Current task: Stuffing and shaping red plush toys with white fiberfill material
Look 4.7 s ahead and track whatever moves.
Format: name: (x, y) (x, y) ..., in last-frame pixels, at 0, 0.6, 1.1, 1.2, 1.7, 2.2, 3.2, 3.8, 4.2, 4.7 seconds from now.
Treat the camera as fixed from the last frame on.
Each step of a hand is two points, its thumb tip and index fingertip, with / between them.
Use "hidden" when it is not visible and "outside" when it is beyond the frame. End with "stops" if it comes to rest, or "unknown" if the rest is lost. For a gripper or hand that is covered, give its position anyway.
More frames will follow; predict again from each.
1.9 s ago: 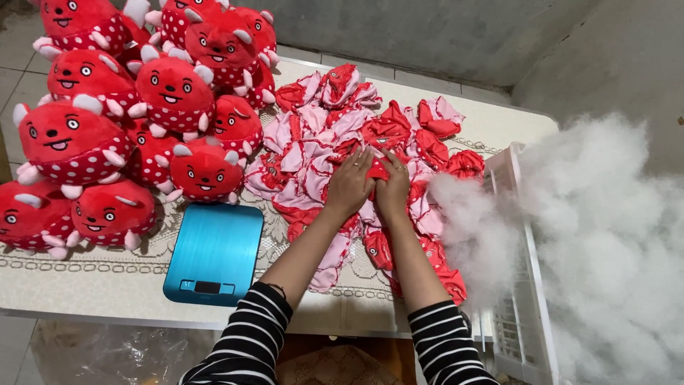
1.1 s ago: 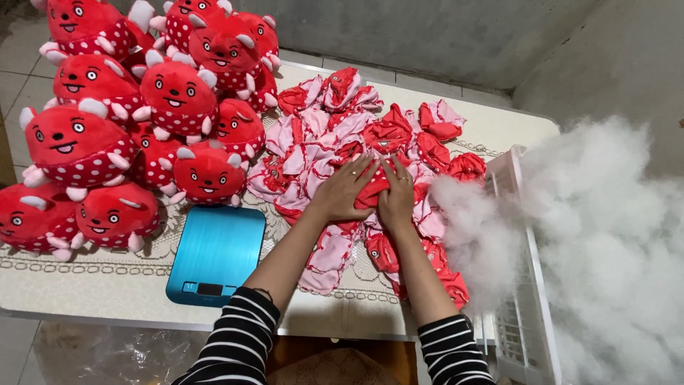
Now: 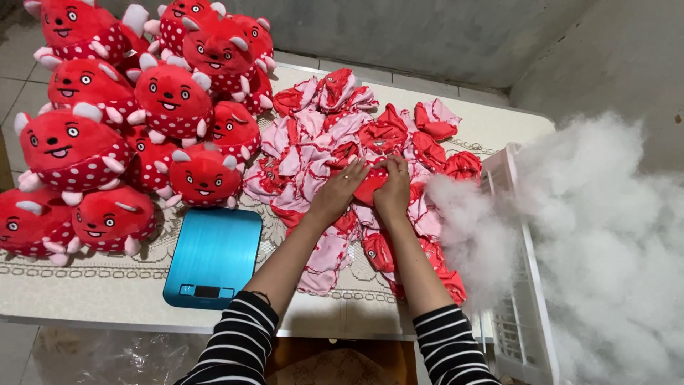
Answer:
left hand: (351, 191)/(370, 168) (352, 188)/(367, 164) (364, 197)/(372, 179) (363, 197)/(376, 176) (363, 194)/(367, 182) (357, 181)/(364, 162) (362, 187)/(363, 172) (367, 190)/(370, 168) (365, 195)/(369, 187) (361, 184)/(367, 173)
right hand: (383, 189)/(375, 168) (369, 183)/(373, 153) (370, 172)/(366, 157) (374, 176)/(369, 152) (391, 181)/(380, 172) (363, 192)/(366, 170) (376, 187)/(370, 178) (379, 187)/(377, 180) (371, 186)/(369, 174) (375, 189)/(371, 176)

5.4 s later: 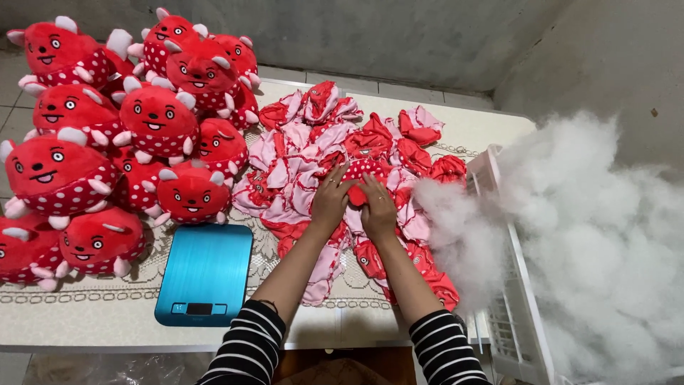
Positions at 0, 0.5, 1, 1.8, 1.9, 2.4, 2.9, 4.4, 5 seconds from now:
red polka-dot plush toy shell: (363, 178) (365, 180) (362, 182) (358, 179) (358, 178) (359, 180) (359, 186) (379, 184) (379, 184)
left hand: (349, 191)/(356, 180) (353, 191)/(357, 180) (350, 191)/(358, 181) (361, 200)/(353, 190) (357, 197)/(350, 190) (359, 197)/(351, 193) (359, 195)/(358, 178) (378, 188)/(379, 158) (431, 193)/(433, 188)
right hand: (366, 195)/(356, 182) (362, 194)/(355, 184) (367, 192)/(363, 188) (360, 198)/(360, 195) (359, 198)/(358, 192) (359, 197)/(366, 194) (363, 195)/(358, 181) (382, 189)/(391, 165) (433, 208)/(437, 191)

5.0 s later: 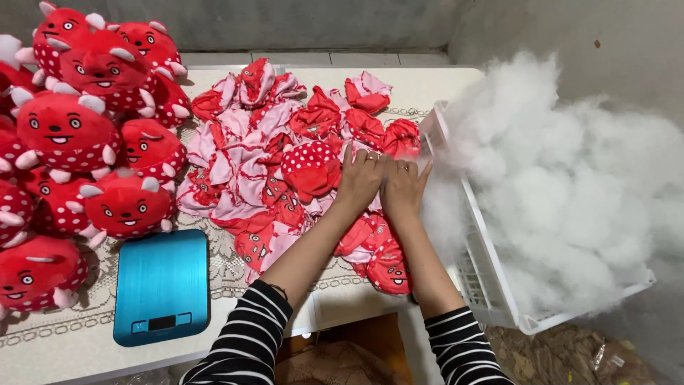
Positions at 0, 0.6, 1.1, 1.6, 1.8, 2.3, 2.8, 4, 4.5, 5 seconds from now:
red polka-dot plush toy shell: (312, 169) (301, 170) (309, 172) (296, 161) (295, 162) (296, 163) (293, 159) (300, 170) (299, 171) (298, 165)
small tuft of white fiberfill: hidden (361, 156) (335, 156) (310, 170) (307, 175) (303, 170) (299, 164) hidden hidden hidden
left hand: (381, 165)/(382, 159) (350, 152)/(352, 145) (317, 176)/(313, 145) (301, 171)/(292, 142) (299, 171)/(291, 145) (305, 176)/(299, 142) (294, 161)/(285, 131) (305, 186)/(313, 168) (303, 182)/(302, 152) (306, 179)/(310, 170)
right hand: (387, 179)/(388, 161) (371, 175)/(383, 134) (339, 163)/(339, 154) (307, 181)/(305, 175) (307, 184)/(306, 179) (313, 165)/(309, 155) (301, 174)/(298, 167) (317, 173)/(319, 156) (314, 171)/(302, 152) (321, 168)/(314, 139)

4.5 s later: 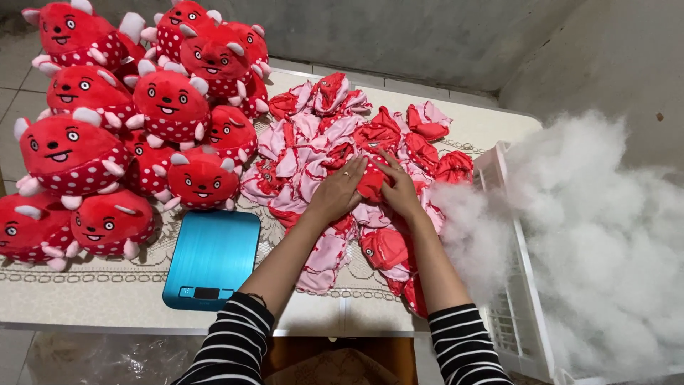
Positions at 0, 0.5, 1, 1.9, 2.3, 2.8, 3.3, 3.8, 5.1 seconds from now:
left hand: (361, 189)/(368, 162) (365, 187)/(370, 180) (364, 198)/(371, 168) (353, 180)/(359, 170) (350, 179)/(356, 173) (352, 178)/(362, 168) (357, 188)/(362, 173) (355, 188)/(358, 182) (354, 186)/(362, 172)
right hand: (375, 181)/(368, 161) (376, 180)/(377, 152) (375, 182)/(373, 147) (374, 182)/(369, 173) (363, 186)/(364, 172) (367, 183)/(366, 173) (370, 186)/(368, 179) (362, 186)/(364, 173) (355, 193)/(357, 182)

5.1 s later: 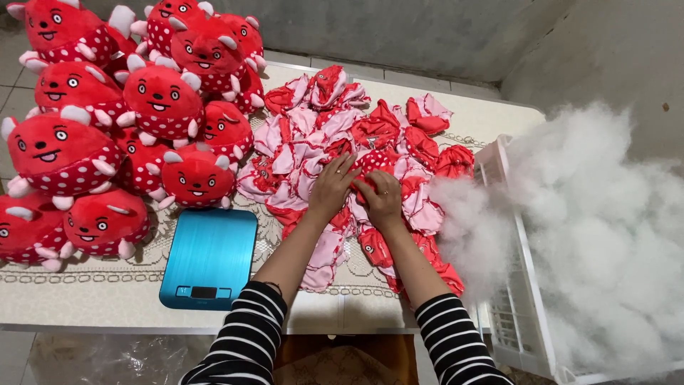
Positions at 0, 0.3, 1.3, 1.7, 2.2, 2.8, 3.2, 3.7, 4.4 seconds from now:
left hand: (353, 183)/(361, 168) (356, 180)/(360, 165) (352, 180)/(357, 173) (354, 182)/(360, 169) (355, 174)/(365, 162) (351, 182)/(359, 164) (357, 188)/(363, 171) (346, 182)/(356, 162) (338, 184)/(347, 160)
right hand: (354, 191)/(356, 179) (365, 184)/(365, 180) (365, 182)/(363, 170) (367, 182)/(366, 173) (356, 183)/(362, 169) (359, 164)/(358, 143) (363, 160)/(360, 147) (365, 172)/(356, 147) (351, 176)/(348, 156)

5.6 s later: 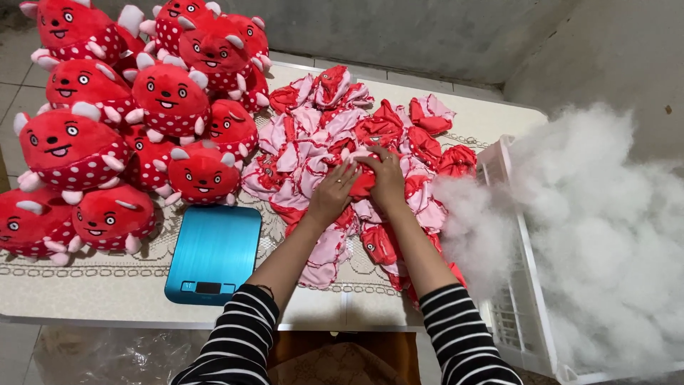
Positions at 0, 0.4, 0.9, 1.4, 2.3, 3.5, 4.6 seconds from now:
left hand: (353, 191)/(361, 170) (357, 189)/(363, 172) (361, 195)/(362, 176) (360, 191)/(366, 171) (361, 186)/(364, 167) (368, 190)/(366, 177) (349, 186)/(358, 167)
right hand: (369, 189)/(357, 160) (373, 186)/(362, 152) (369, 168)/(360, 155) (377, 185)/(367, 173) (367, 183)/(367, 176) (372, 183)/(373, 178) (369, 180)/(361, 170)

